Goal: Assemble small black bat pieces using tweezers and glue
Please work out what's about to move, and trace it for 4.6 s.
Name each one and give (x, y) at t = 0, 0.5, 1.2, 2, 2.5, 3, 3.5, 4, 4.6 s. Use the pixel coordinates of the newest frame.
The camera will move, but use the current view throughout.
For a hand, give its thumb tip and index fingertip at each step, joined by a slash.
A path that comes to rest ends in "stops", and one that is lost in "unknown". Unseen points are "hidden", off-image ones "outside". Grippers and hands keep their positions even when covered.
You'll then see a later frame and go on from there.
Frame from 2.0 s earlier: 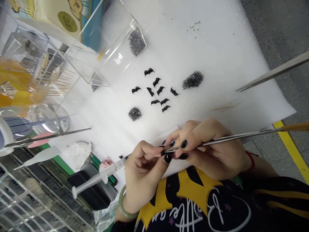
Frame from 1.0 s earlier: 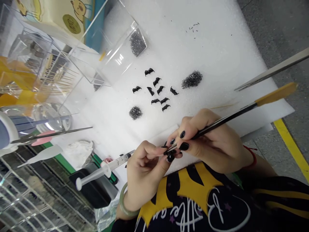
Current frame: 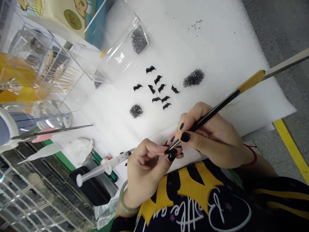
metal tweezers with yellow taped end: (216, 110) (228, 107) (172, 98) (172, 103) (173, 101) (173, 98) (168, 98) (143, 109) (143, 111)
small black bat piece: (167, 151) (177, 165) (84, 139) (127, 127) (128, 127) (128, 127) (129, 126) (134, 128) (134, 128)
left hand: (172, 152)/(168, 153) (176, 166)/(172, 169) (87, 139)/(83, 138) (128, 129)/(127, 125) (129, 130)/(128, 125) (129, 130)/(128, 126) (130, 128)/(130, 124) (133, 131)/(135, 124) (133, 130)/(135, 125)
right hand: (179, 141)/(186, 133) (193, 126)/(196, 119) (144, 117)/(150, 114) (155, 113)/(151, 114) (155, 113)/(152, 112) (155, 111)/(153, 111) (151, 112)/(152, 111) (132, 123)/(138, 120) (129, 125)/(135, 123)

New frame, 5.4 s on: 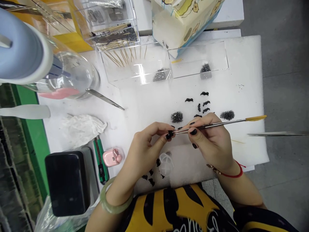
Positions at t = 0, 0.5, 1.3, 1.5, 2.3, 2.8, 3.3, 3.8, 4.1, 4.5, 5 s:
metal tweezers with yellow taped end: (219, 124) (218, 122) (219, 122) (223, 125) (220, 119) (220, 119) (215, 160) (221, 122) (216, 88) (253, 140) (270, 135)
small black bat piece: (170, 133) (171, 134) (172, 134) (172, 136) (171, 136) (171, 137) (157, 129) (194, 105) (212, 94) (220, 96) (220, 96)
left hand: (169, 134)/(174, 131) (170, 134)/(175, 132) (170, 135)/(175, 132) (172, 136)/(175, 133) (169, 136)/(173, 132) (169, 137)/(174, 134) (158, 131)/(159, 118) (145, 138)/(151, 114) (137, 147)/(139, 143) (137, 146)/(140, 148) (148, 139)/(150, 132)
right hand: (189, 128)/(193, 129) (189, 128)/(192, 128) (189, 128)/(193, 128) (192, 128)/(196, 129) (191, 127)/(196, 127) (191, 127)/(196, 128) (198, 138)/(190, 136) (197, 117)/(196, 108) (210, 90)/(215, 81) (230, 136)/(227, 124) (244, 129)/(239, 120)

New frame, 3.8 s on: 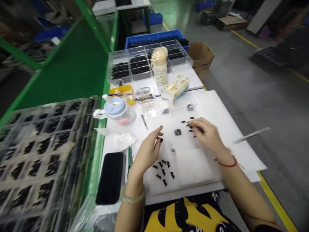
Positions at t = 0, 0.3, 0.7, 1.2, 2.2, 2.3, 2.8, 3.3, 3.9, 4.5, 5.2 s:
metal tweezers with yellow taped end: (202, 130) (200, 115) (229, 141) (243, 139) (238, 143) (237, 142) (235, 141) stops
small black bat piece: (188, 125) (199, 119) stops
left hand: (159, 142)/(163, 129) (153, 157)/(155, 154) (153, 155)/(155, 157) (161, 146)/(162, 143) (160, 140)/(156, 140) (161, 141)/(156, 140) (162, 140)/(157, 141) stops
right hand: (188, 128)/(187, 124) (197, 116)/(199, 112) (213, 140)/(211, 134) (224, 137)/(221, 132) (217, 138)/(217, 134) stops

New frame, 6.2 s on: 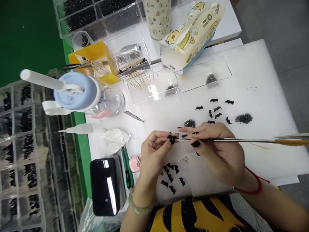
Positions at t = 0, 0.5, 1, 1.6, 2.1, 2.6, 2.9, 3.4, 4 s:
metal tweezers with yellow taped end: (246, 140) (226, 130) (228, 136) (232, 134) (223, 136) (222, 132) (224, 133) (225, 139) (228, 143)
right hand: (191, 143)/(194, 142) (188, 138)/(189, 133) (187, 142)/(190, 138) (188, 139)/(190, 137) (187, 135)/(188, 137) (188, 134)/(186, 133) (188, 134)/(186, 134) (190, 145)/(189, 138) (188, 146)/(187, 142)

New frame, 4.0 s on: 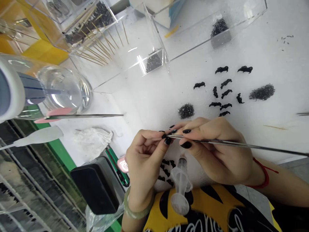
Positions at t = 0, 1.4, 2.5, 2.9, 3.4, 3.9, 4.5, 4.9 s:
metal tweezers with yellow taped end: (251, 146) (252, 128) (222, 119) (222, 119) (220, 120) (222, 118) (219, 119) outside
small black bat piece: (167, 137) (167, 137) (171, 139) (173, 135) (176, 135) (177, 134) (176, 135) (170, 142)
left hand: (168, 137)/(162, 135) (168, 136)/(162, 137) (176, 140)/(170, 138) (176, 137)/(174, 134) (177, 136)/(177, 132) (177, 137)/(178, 134) (179, 139)/(178, 136) (174, 146)/(167, 143)
right hand: (184, 146)/(183, 145) (183, 140)/(188, 138) (187, 128)/(188, 132) (190, 124)/(191, 126) (190, 126)/(198, 126) (191, 125)/(197, 125) (192, 125)/(197, 124) (222, 115)/(230, 107)

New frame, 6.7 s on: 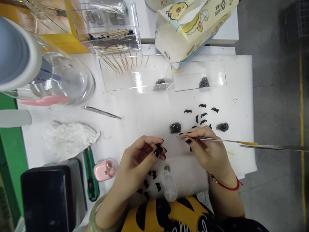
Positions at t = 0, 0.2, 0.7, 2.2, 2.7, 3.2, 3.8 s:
small black bat piece: (159, 148) (159, 147) (159, 147) (164, 150) stops
left hand: (158, 149)/(162, 144) (158, 148)/(163, 144) (160, 147)/(163, 144) (164, 150)/(167, 146) stops
right hand: (187, 138)/(186, 137) (187, 137)/(187, 137) (186, 137)/(185, 137) (182, 148)/(185, 149) stops

